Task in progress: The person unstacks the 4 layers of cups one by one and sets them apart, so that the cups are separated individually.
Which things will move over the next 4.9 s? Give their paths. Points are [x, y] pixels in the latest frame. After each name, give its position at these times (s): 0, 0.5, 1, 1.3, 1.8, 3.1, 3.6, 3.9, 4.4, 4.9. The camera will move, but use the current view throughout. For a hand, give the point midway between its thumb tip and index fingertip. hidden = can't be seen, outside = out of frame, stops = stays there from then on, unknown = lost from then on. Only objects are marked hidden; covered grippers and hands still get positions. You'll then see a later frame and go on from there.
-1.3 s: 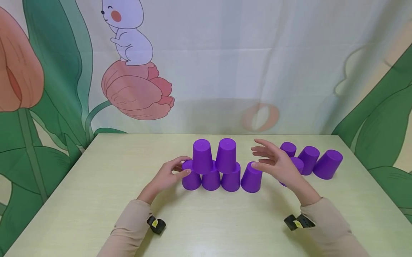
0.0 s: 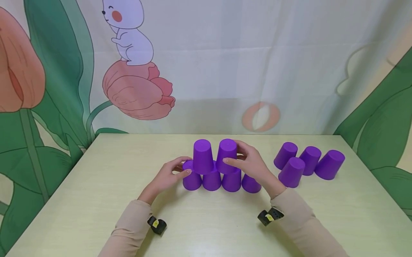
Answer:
purple plastic cup: [227, 156] [231, 157] [239, 159] [247, 161] [261, 160] [301, 161] [320, 163] [326, 166] [323, 171] [317, 174]
right hand: [224, 149] [228, 149] [237, 152] [243, 153] [257, 153] [295, 153] [311, 156] [317, 158] [315, 161] [310, 164]

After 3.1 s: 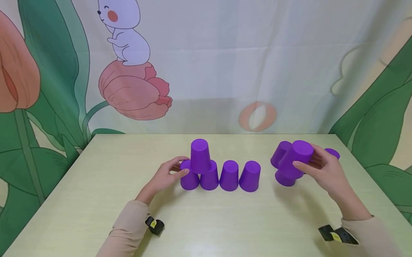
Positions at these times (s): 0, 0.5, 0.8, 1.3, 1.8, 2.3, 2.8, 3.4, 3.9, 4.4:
purple plastic cup: [296, 159] [315, 162] [321, 165] [318, 170] [312, 173] stops
right hand: [291, 152] [307, 154] [312, 157] [311, 159] [306, 163] [303, 165] [310, 156] [289, 159] [273, 161] [258, 160]

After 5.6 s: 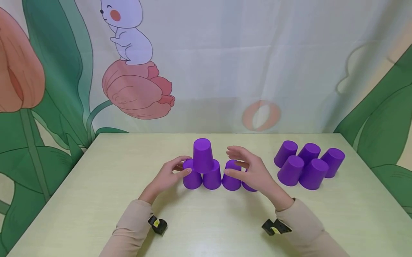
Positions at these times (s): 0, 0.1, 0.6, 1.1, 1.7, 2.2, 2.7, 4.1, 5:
purple plastic cup: [203, 156] [203, 156] [203, 156] [203, 156] [204, 156] [208, 158] [217, 161] [243, 169] [270, 166]
right hand: [225, 157] [223, 156] [211, 153] [203, 150] [203, 149] [207, 152] [216, 154] [240, 162] [265, 160]

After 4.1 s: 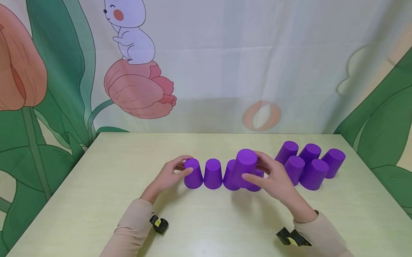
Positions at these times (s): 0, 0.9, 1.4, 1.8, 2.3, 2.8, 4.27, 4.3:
purple plastic cup: [245, 168] [272, 166] [283, 167] [295, 166] [320, 159] [344, 157] [338, 179] [338, 179]
right hand: [241, 162] [267, 160] [277, 159] [290, 157] [313, 154] [334, 150] [329, 171] [329, 171]

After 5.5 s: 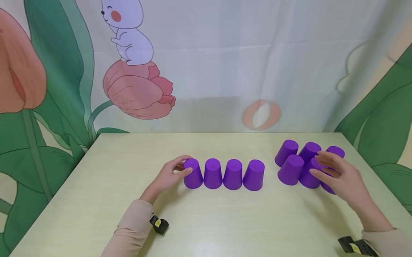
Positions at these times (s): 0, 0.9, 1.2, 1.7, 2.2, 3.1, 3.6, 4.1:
purple plastic cup: [254, 175] [254, 175] [254, 175] [254, 175] [255, 175] [274, 181] [292, 186] [308, 190]
right hand: [305, 159] [271, 164] [260, 163] [251, 163] [250, 166] [269, 170] [287, 174] [303, 177]

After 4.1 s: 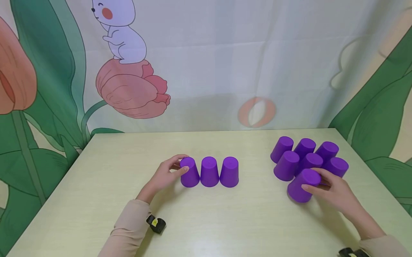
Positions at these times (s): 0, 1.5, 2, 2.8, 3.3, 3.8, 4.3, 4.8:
purple plastic cup: [304, 186] [341, 190] stops
right hand: [298, 173] [333, 177] [336, 173] [279, 157] [244, 159] [230, 160] [226, 162] [231, 162]

